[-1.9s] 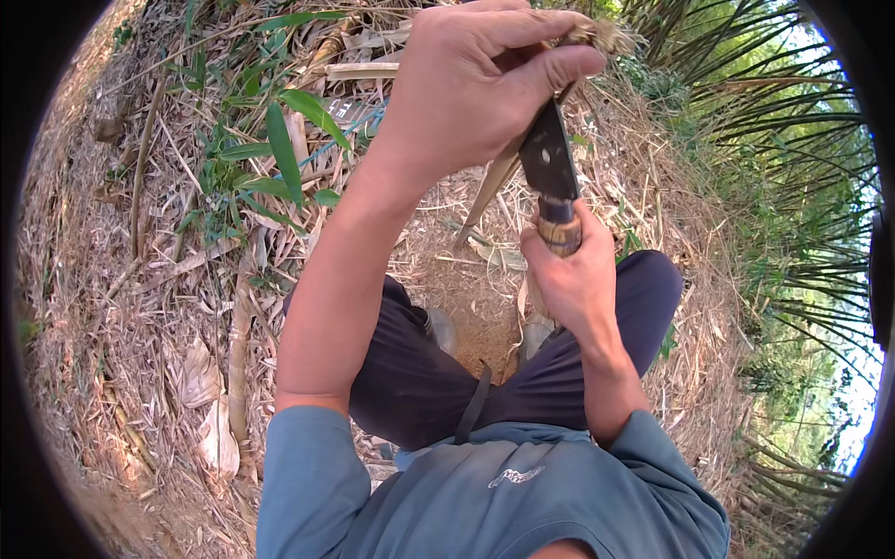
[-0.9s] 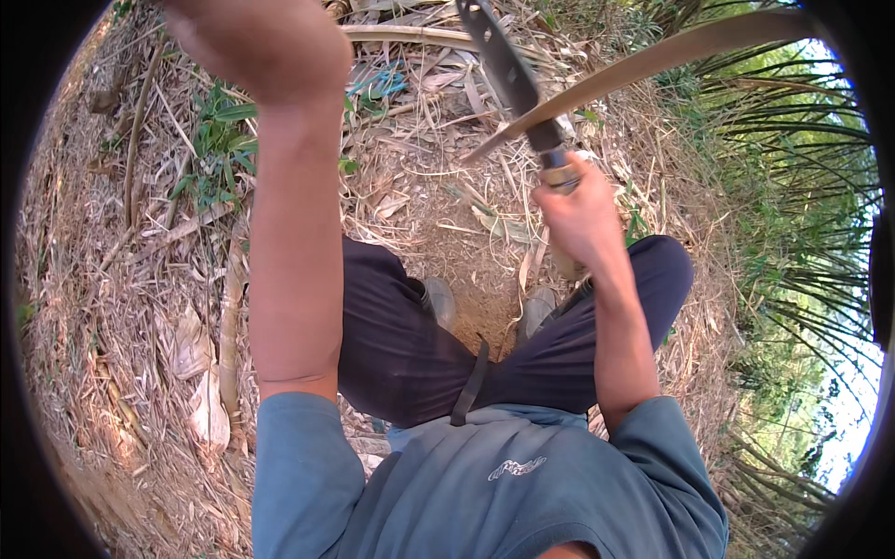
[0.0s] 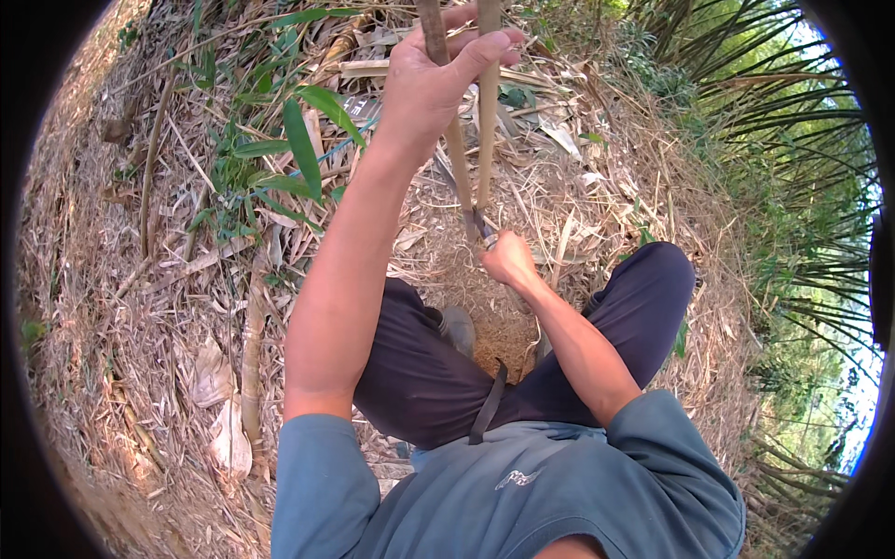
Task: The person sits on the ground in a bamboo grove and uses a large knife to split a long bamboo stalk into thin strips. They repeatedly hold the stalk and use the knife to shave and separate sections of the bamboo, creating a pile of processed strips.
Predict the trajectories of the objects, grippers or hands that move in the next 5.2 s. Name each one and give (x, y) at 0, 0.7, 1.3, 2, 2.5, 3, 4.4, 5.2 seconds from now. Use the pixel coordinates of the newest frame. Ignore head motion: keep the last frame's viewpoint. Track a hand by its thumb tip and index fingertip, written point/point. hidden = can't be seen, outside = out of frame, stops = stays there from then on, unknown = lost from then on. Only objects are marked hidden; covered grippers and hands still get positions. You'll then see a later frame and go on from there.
large knife with wooden handle: (481, 226) (482, 232) (482, 238) (475, 246) (486, 244) (499, 247) stops
long thin bamboo strip: (453, 133) (481, 162) (512, 161) (490, 154) (448, 140) (441, 133) (659, 125) (597, 100)
long thin bamboo strip: (487, 119) (508, 134) (542, 145) (520, 122) (488, 115) (488, 73) hidden hidden
left hand: (498, 31)/(489, 12) (518, 41)/(526, 35) (555, 58)/(552, 52) (501, 40)/(504, 38) (432, 24)/(438, 22) (430, 19)/(421, 7) (551, 97)/(514, 102) (575, 146)/(579, 164)
right hand: (486, 255)/(498, 247) (483, 259)/(490, 249) (483, 264)/(491, 254) (481, 283)/(491, 282) (497, 266)/(523, 261) (502, 172)/(505, 167) (677, 105)/(667, 95) (622, 96)/(612, 95)

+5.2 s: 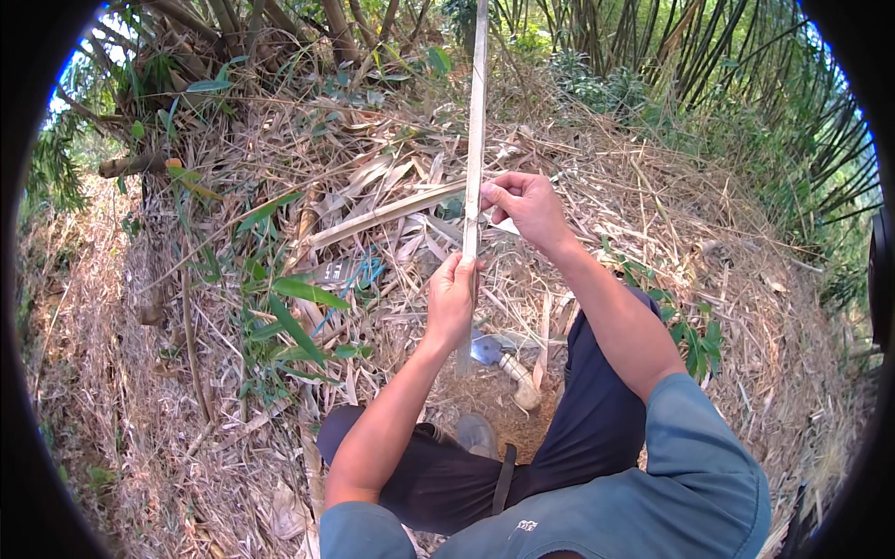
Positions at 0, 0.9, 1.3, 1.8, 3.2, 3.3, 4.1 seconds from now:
long thin bamboo strip: (473, 203) (483, 195) (472, 198) (467, 201) (391, 218) (389, 220) (332, 296)
left hand: (469, 257)/(481, 269) (471, 258)/(487, 267) (462, 260)/(480, 269) (455, 264)/(464, 276) (393, 246)/(401, 242) (391, 247)/(399, 243) (208, 266)/(236, 230)
right hand: (484, 188)/(481, 190) (493, 175)/(496, 186) (535, 147)/(532, 161) (602, 128)/(605, 143) (419, 281)/(409, 263) (418, 283)/(408, 264) (421, 339)/(412, 324)

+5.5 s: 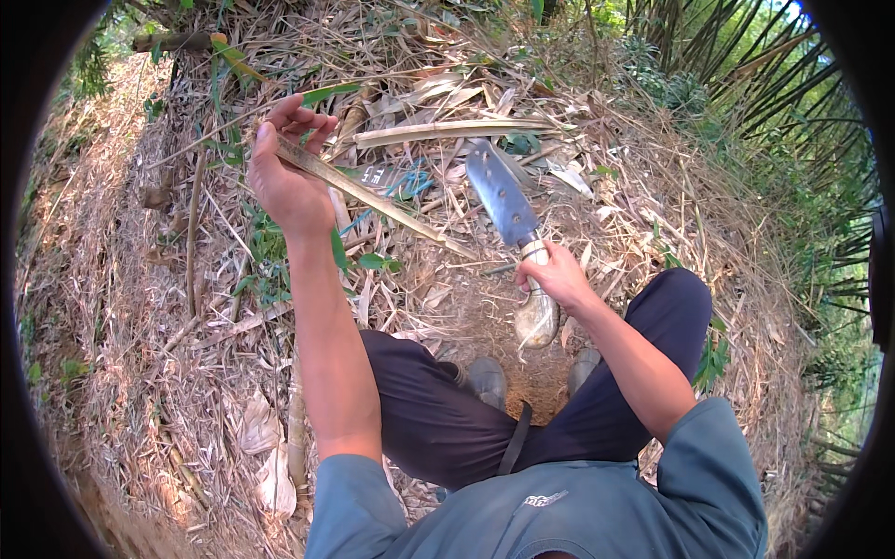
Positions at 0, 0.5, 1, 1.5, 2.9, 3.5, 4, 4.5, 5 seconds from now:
large knife with wooden handle: (517, 226) (506, 280) (488, 287) (465, 274) (486, 234) (447, 276) (435, 284) (492, 255) (478, 260)
long thin bamboo strip: (378, 203) (388, 206) (371, 206) (389, 210) (401, 236) (459, 277) (458, 257) (442, 240) (441, 247)
left hand: (262, 129)/(299, 97) (262, 141)/(286, 111) (267, 161)/(280, 159) (291, 163)/(323, 161) (232, 195)/(283, 220) (295, 306)/(336, 293) (281, 273)/(325, 261) (264, 216)/(323, 211) (297, 219)/(321, 233)
right hand: (522, 270)/(524, 264) (507, 314)/(508, 311) (498, 323)/(502, 322) (484, 320)/(488, 324) (508, 303)/(519, 271) (489, 334)/(494, 319) (481, 329)/(488, 317) (500, 296)/(504, 296) (504, 298)/(508, 293)

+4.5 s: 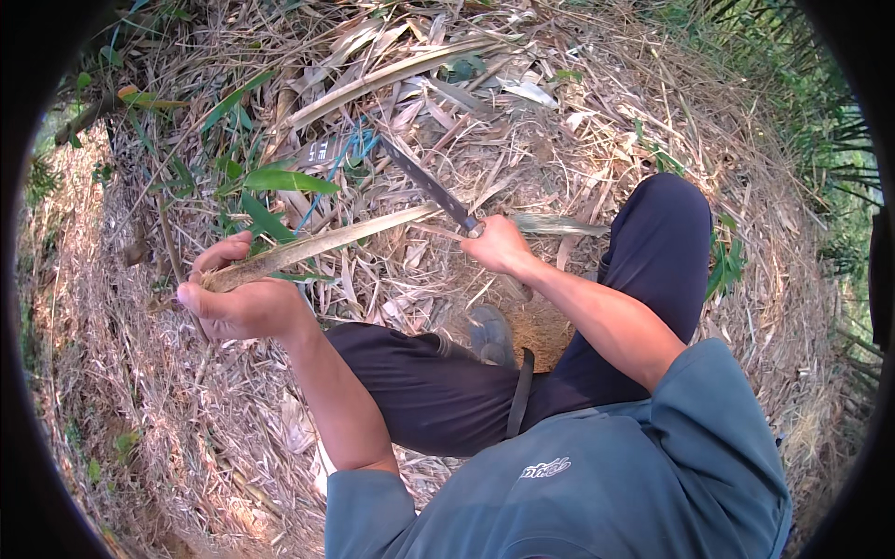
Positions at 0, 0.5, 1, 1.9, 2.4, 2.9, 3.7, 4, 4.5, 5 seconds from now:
large knife with wooden handle: (450, 205) (436, 214) (446, 199) (523, 204) (533, 207) stops
long thin bamboo strip: (361, 231) (364, 236) (369, 232) (357, 242) (352, 245) (332, 171) (372, 136) (359, 127) (372, 113) (397, 131)
left hand: (176, 294)/(229, 255) (208, 276)/(238, 276) (243, 245)/(267, 255) (188, 373)/(206, 364) (212, 348)/(224, 335) (190, 294)/(191, 296) (250, 237)/(227, 231) (254, 233)/(236, 243) (282, 218)/(263, 241) (313, 223)/(286, 250)
right hand: (470, 247)/(477, 244) (476, 247)/(480, 239) (473, 241)/(480, 236) (512, 224)/(546, 211) (477, 161)/(499, 146) (484, 106)/(513, 101) (518, 73)/(568, 66) (512, 64)/(563, 56) (503, 61)/(547, 53) (506, 83)/(549, 75)

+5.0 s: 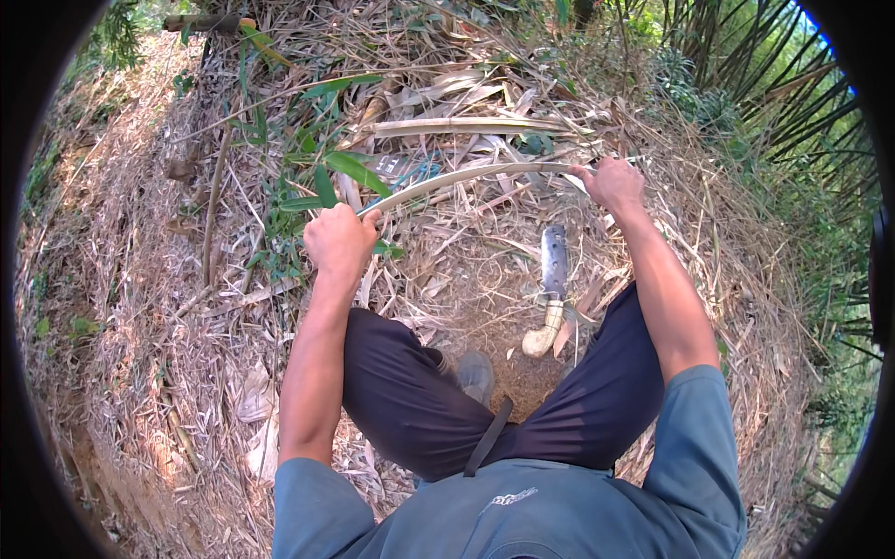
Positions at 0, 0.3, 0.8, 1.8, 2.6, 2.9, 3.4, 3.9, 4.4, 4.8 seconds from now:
long thin bamboo strip: (473, 172) (471, 179) (466, 189) hidden hidden hidden hidden hidden hidden hidden
wide split bamboo stalk section: (464, 124) (464, 124) (464, 124) (484, 127) (479, 139) (491, 145) (486, 105) (517, 148) (537, 141) (464, 159)
left hand: (376, 214)/(342, 224) (376, 218)/(346, 227) (335, 191)/(310, 151) (418, 139)/(408, 118) (426, 164)/(419, 141) (448, 174)/(435, 169) (460, 220)/(462, 213) (518, 276)/(495, 252) (500, 232)/(479, 217) (380, 119)/(421, 97)
right hand: (570, 167)/(605, 173) (564, 173)/(602, 177) (573, 178)/(604, 181) (747, 325)/(758, 312) (740, 323)/(751, 313) (728, 304)/(738, 294) (561, 107)/(573, 104) (525, 143)/(549, 135) (542, 135)/(537, 139) (462, 217)/(489, 210)

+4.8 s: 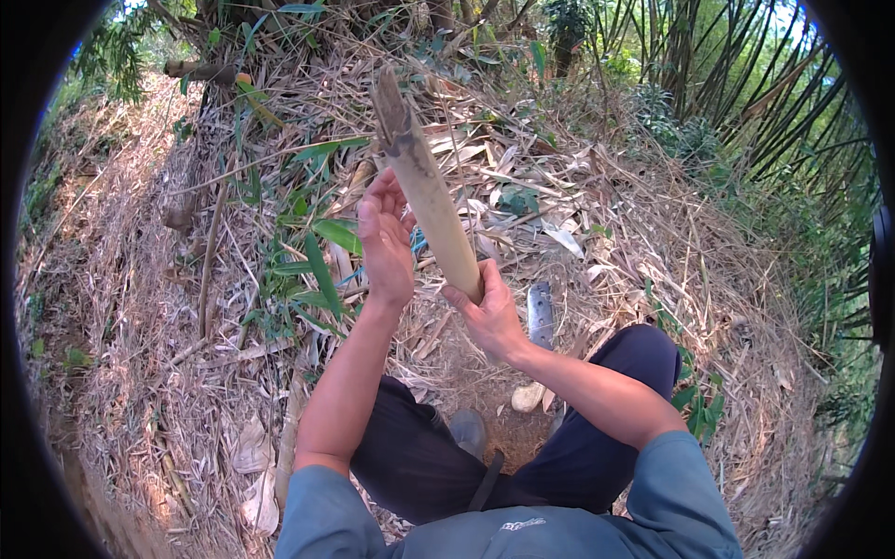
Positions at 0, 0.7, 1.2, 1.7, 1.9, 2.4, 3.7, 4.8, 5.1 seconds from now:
large knife with wooden handle: (540, 330) (540, 330) (540, 330) (540, 330) (540, 330) (540, 330) (540, 330) (533, 302) (487, 170)
wide split bamboo stalk section: (445, 231) (416, 249) (444, 258) (450, 267) (460, 253) (472, 244) (472, 247) (409, 230) (426, 234)
left hand: (362, 201)/(401, 174) (348, 202)/(413, 202) (360, 191)/(421, 188) (360, 188)/(431, 191) (380, 188)/(436, 184) (415, 195)/(444, 200) (435, 226)/(438, 222) (384, 196)/(380, 190) (401, 205)/(399, 200)
right hand: (444, 287)/(470, 278) (440, 284)/(444, 274) (451, 280)/(463, 275) (452, 286)/(463, 278) (461, 280)/(468, 272) (495, 251)/(502, 221) (471, 269)/(468, 228) (524, 331)/(533, 325) (487, 260)/(513, 220)

